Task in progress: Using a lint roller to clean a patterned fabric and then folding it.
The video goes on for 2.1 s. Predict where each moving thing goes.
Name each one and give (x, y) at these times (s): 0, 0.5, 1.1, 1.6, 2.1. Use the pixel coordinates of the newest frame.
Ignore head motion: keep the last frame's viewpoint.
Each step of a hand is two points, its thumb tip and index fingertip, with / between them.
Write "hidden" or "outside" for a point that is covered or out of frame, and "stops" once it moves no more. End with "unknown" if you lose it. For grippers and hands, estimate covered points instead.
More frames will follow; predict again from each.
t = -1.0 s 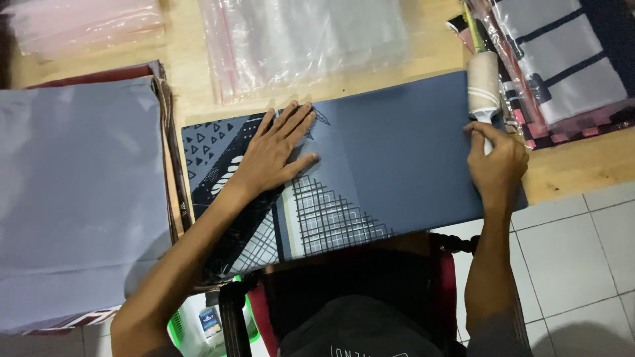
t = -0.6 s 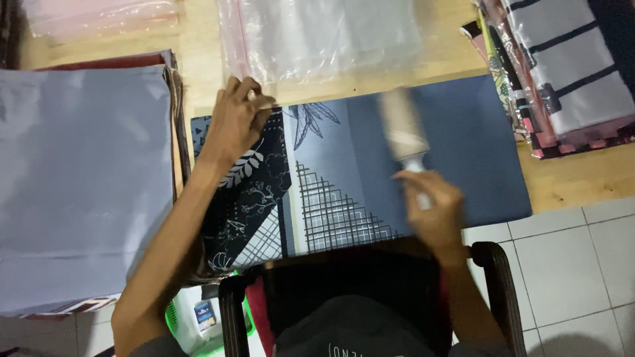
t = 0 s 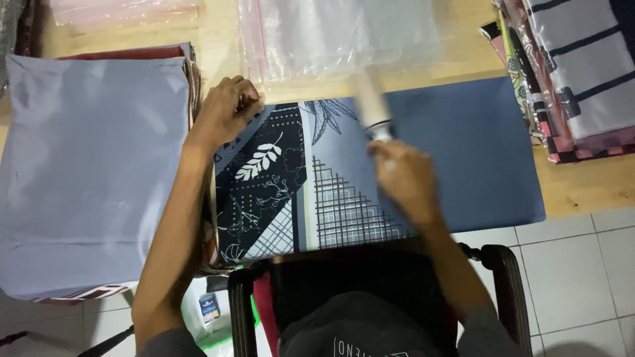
lint roller with white handle: (376, 115) (406, 141) (489, 117) (492, 103) (402, 139)
left hand: (260, 106)/(256, 104) (334, 143)/(327, 104) (342, 162)/(341, 112) (347, 185)/(354, 129) (348, 186)/(352, 128)
right hand: (379, 158)/(369, 154) (407, 183)/(397, 179) (475, 159)/(464, 156) (484, 143)/(474, 140) (416, 179)/(404, 175)

